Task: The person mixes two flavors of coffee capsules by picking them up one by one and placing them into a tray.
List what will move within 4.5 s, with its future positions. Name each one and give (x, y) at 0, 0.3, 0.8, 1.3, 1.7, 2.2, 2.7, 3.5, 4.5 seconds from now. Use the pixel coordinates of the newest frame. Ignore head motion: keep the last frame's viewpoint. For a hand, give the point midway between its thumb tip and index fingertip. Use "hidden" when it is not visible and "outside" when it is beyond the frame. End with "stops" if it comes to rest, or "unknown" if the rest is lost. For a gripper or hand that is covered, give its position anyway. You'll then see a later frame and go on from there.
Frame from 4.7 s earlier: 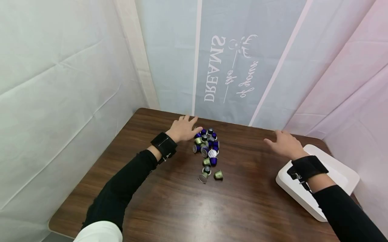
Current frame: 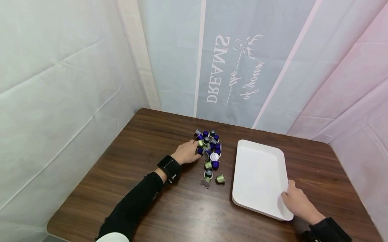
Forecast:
purple coffee capsule: (200, 151) (200, 151) (200, 151) (224, 164) (243, 181) (240, 187) (237, 193) stops
green coffee capsule: (220, 179) (220, 179) (220, 179) (220, 179) hidden hidden hidden (222, 182) (238, 166)
left hand: (202, 150) (203, 151) (203, 152) (226, 165) (247, 183) (250, 194) (242, 185) (227, 185) (243, 168)

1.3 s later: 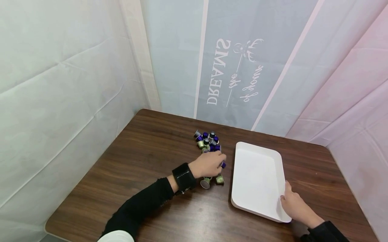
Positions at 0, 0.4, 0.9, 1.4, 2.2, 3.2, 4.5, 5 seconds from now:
purple coffee capsule: (223, 165) (242, 181) (239, 188) (236, 194) stops
green coffee capsule: (219, 180) hidden hidden hidden (221, 182) (237, 167) (241, 186) (241, 186)
left hand: (225, 166) (246, 184) (249, 195) (241, 186) (226, 186) (243, 169) (224, 167) (212, 182)

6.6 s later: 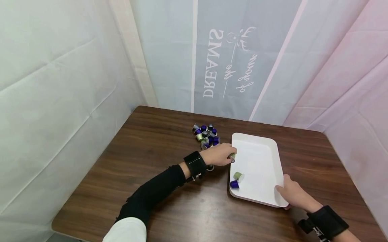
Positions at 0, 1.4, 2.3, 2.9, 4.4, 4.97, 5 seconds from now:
dark gray coffee capsule: (210, 167) (210, 167) (209, 167) (233, 164) (249, 184) stops
left hand: (235, 161) (220, 165) (214, 170) (238, 169) (224, 158) (212, 160) (212, 161)

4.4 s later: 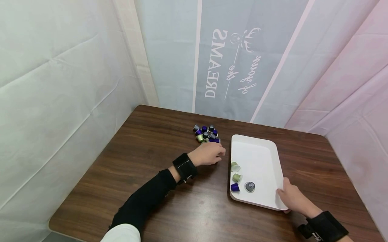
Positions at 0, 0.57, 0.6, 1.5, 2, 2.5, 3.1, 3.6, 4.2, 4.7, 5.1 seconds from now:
green coffee capsule: hidden (209, 159) (209, 159) (223, 162) (244, 170) (253, 176) (256, 178) stops
left hand: (225, 160) (213, 162) (213, 162) (227, 167) (248, 175) (258, 180) (251, 170) (222, 151) (219, 154) (219, 157) (225, 155)

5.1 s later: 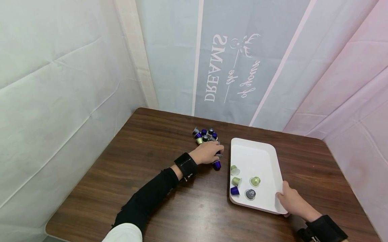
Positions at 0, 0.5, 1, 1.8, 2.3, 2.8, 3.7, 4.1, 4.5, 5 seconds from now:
purple coffee capsule: (218, 154) (239, 162) (246, 167) (235, 152) stops
purple coffee capsule: (204, 154) (204, 154) (204, 154) (204, 157) (205, 159) (205, 162) (233, 162) (241, 167) (243, 169) (261, 173)
left hand: (224, 158) (246, 164) (250, 168) (218, 156) (208, 160) (208, 161) (237, 163) (246, 168) (247, 170) (239, 161)

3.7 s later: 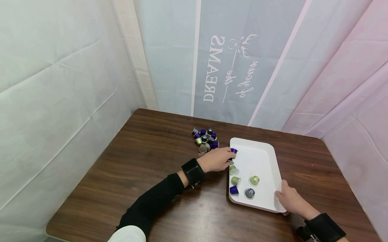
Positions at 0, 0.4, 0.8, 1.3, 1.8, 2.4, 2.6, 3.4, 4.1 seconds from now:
purple coffee capsule: (230, 161) (238, 165) (240, 167) (257, 171) stops
green coffee capsule: (203, 149) (203, 149) (203, 149) (203, 149) (203, 150) (203, 150) (204, 151) (206, 152) (229, 154)
left hand: (236, 162) (245, 167) (246, 169) (237, 161) (211, 149) (207, 153) (207, 154) (211, 154) (233, 156)

